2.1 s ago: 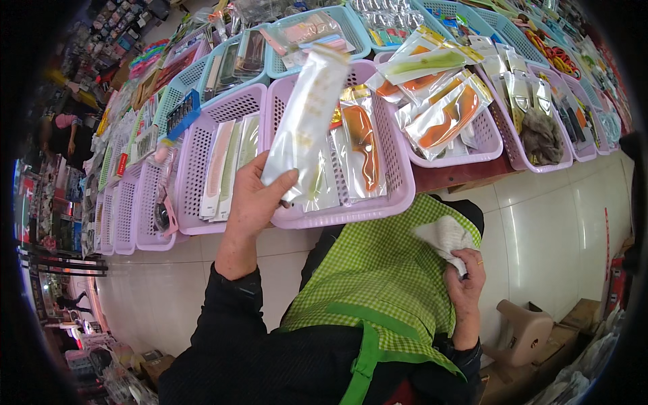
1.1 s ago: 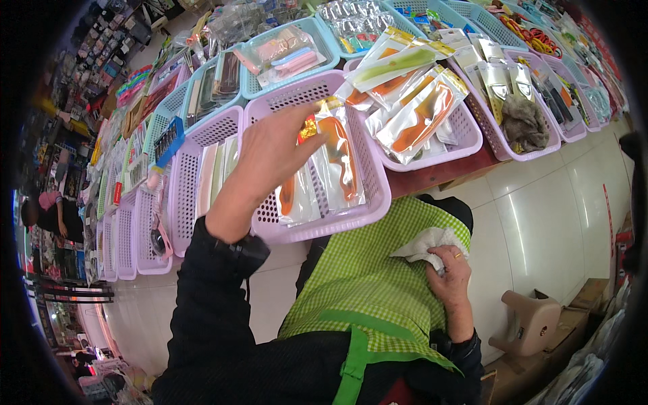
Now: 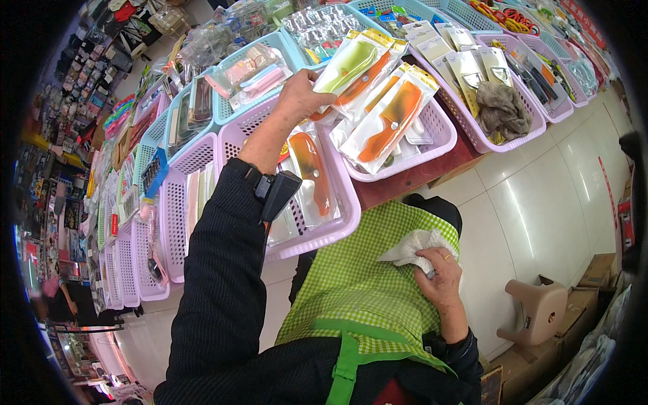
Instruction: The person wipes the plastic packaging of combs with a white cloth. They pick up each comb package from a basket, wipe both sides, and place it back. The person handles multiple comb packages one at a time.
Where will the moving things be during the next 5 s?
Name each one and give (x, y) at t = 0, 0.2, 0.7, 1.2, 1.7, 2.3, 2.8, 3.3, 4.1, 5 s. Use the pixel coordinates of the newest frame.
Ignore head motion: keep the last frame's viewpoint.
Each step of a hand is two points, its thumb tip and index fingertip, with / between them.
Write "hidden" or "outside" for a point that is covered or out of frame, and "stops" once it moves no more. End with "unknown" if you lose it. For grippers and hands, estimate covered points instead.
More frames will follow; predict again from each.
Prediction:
green comb in plastic package: (350, 66) (349, 68) (352, 67) (408, 111) (449, 237) (494, 258) (506, 284) (502, 287) (504, 279) (493, 258)
white cloth: (418, 249) (418, 249) (418, 250) (421, 250) (448, 280) (474, 280) stops
worn wooden stool: (491, 385) (491, 385) (491, 385) (491, 385) (491, 385) (491, 385) (448, 398) outside outside outside
left hand: (336, 100)/(314, 77) (347, 100)/(321, 81) (341, 101)/(332, 88) (372, 162)/(365, 131) (407, 273)/(410, 256) (450, 267)/(455, 256) (460, 280)/(468, 273) (456, 281)/(463, 272) (460, 277)/(468, 268) (449, 261)/(455, 252)
right hand: (418, 270)/(421, 254) (418, 270)/(421, 254) (419, 270)/(421, 254) (420, 269)/(421, 256) (436, 262)/(442, 242) (479, 286)/(477, 272) (458, 349)/(468, 349) (429, 370)/(433, 370) (349, 398)/(362, 397) (339, 398)/(339, 403)

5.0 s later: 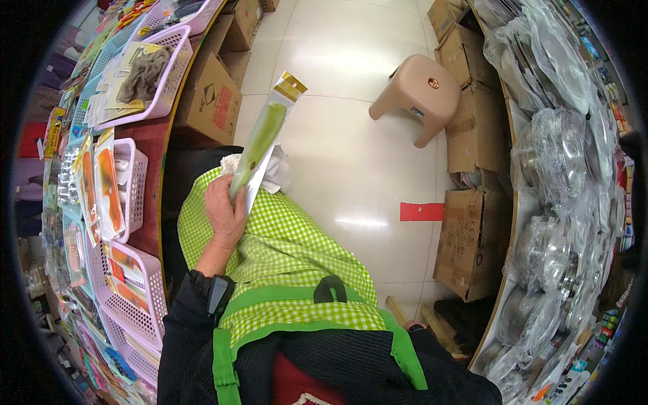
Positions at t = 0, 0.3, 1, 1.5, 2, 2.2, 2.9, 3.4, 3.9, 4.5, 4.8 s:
green comb in plastic package: (261, 140) (259, 142) (217, 180) (236, 183) (243, 148) (247, 211) (242, 198) (245, 193) (234, 232) (233, 174) (233, 164)
white cloth: (267, 170) (267, 170) (243, 178) (278, 165) (226, 194) (219, 167) (283, 161) (267, 137) (223, 193) (228, 216) (230, 209)
left hand: (242, 188)/(235, 178) (238, 189)/(231, 179) (219, 217)/(222, 206) (238, 225)/(241, 215) (250, 230)/(251, 218) (246, 229)/(247, 219) (236, 233)/(242, 222) (226, 232)/(243, 223) (194, 230)/(233, 212) stops
right hand: (403, 325)/(410, 327) (406, 318)/(411, 313) (253, 206)/(231, 181) (284, 158)/(282, 140) (236, 219)/(214, 210) (228, 190)/(211, 175) (268, 132)/(267, 143) (278, 109)/(263, 105) (219, 212)/(206, 195) (245, 269)/(222, 259) (241, 259)/(224, 256)

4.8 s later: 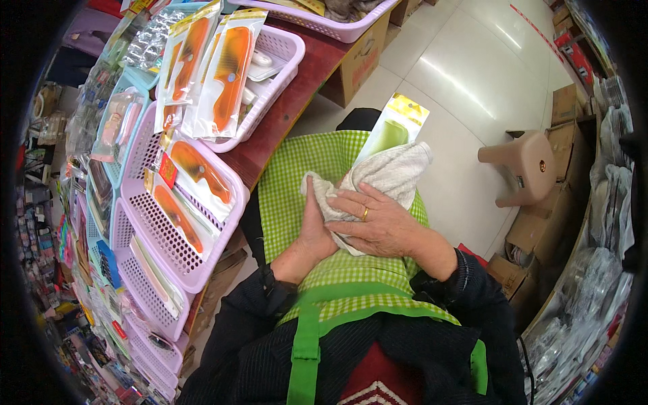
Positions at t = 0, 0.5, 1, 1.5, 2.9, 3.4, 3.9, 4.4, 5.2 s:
green comb in plastic package: (388, 140) (390, 135) (389, 136) (389, 133) (381, 167) (372, 179) (380, 164) (367, 179) (358, 176)
white cloth: (373, 184) (371, 181) (368, 183) (369, 183) (431, 159) (390, 132) (355, 216) (383, 134) (386, 114)
left hand: (308, 176)/(358, 178) (313, 175)/(363, 178) (317, 175)/(364, 177) (318, 175)/(365, 179) (350, 190)/(365, 174) (346, 186)/(368, 179) (341, 189)/(368, 186) (348, 194)/(367, 181) (332, 201)/(347, 188)
right hand: (351, 238)/(334, 226) (351, 232)/(334, 221) (354, 232)/(337, 218) (356, 231)/(336, 216) (443, 138)/(442, 130) (401, 153)/(395, 138) (367, 245)/(352, 236) (405, 144)/(397, 127) (384, 137)/(376, 119)

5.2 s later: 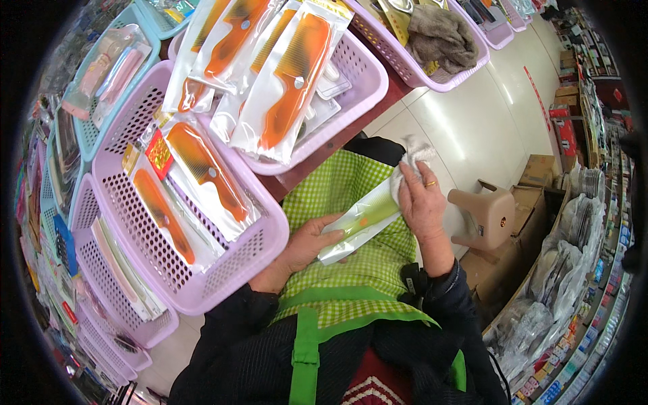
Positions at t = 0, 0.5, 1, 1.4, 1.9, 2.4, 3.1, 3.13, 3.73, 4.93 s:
green comb in plastic package: (371, 213) (359, 195) (370, 212) (386, 185) (404, 183) (386, 182) (369, 197) (370, 198) (362, 215) (387, 175)
white cloth: (413, 164) (421, 150) (380, 177) (451, 191) (365, 190) (355, 208) (409, 165) (413, 174) (382, 160) (358, 218)
left hand: (344, 232)/(353, 218) (327, 226)/(337, 208) (347, 236)/(352, 213) (332, 228)/(352, 207) (339, 244)/(336, 205) (334, 233)/(333, 210) (333, 233)/(335, 211) (332, 231)/(335, 212) (316, 200)/(355, 212) (329, 195)/(362, 197)
right hand: (403, 183)/(403, 166) (431, 147)/(436, 128) (390, 196)/(389, 179) (479, 173)/(479, 160) (372, 221)/(365, 204) (357, 240)/(343, 226) (418, 158)/(417, 152) (423, 159)/(421, 154) (381, 191)/(382, 171) (376, 229)/(365, 222)

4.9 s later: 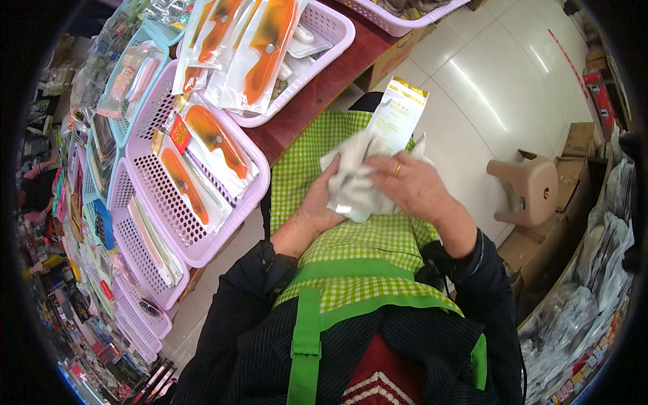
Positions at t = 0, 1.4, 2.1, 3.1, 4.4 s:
green comb in plastic package: (392, 130) (369, 176) (369, 143) (367, 148) (369, 113)
white cloth: (364, 175) (362, 131) (428, 118) (388, 74) (339, 159)
left hand: (333, 154)/(369, 155) (359, 178)/(363, 150) (353, 178)/(358, 143) (350, 167)/(360, 141) (335, 151)/(337, 124)
right hand: (384, 186)/(372, 179) (381, 134)/(371, 118) (441, 101)/(438, 107) (384, 106)/(383, 95) (359, 203)/(336, 191)

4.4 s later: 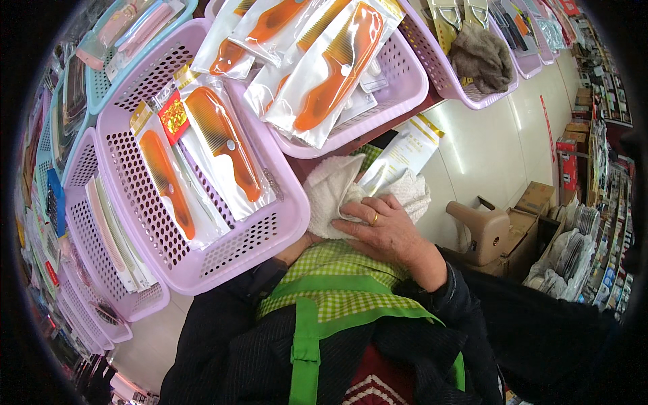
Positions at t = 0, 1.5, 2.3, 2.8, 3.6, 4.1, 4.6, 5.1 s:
green comb in plastic package: (396, 162) (405, 179) (431, 175) (433, 195) (419, 186) (355, 227) (349, 120) (283, 129)
white cloth: (349, 194) (451, 155) (452, 192) (421, 221) (469, 203) (415, 118) (306, 243) (401, 214)
left hand: (354, 190)/(358, 160) (391, 213)/(398, 186) (383, 229)/(389, 207) (367, 221)/(389, 212) (373, 258)/(378, 215) (343, 257)/(338, 190) (337, 222)/(330, 177) (290, 216)/(287, 153)
right hand: (359, 240)/(342, 227) (423, 185)/(430, 166) (433, 192)/(439, 172) (447, 198)/(436, 171) (477, 191)/(466, 160) (382, 214)/(396, 180) (336, 308)/(340, 279) (439, 227)/(444, 208)

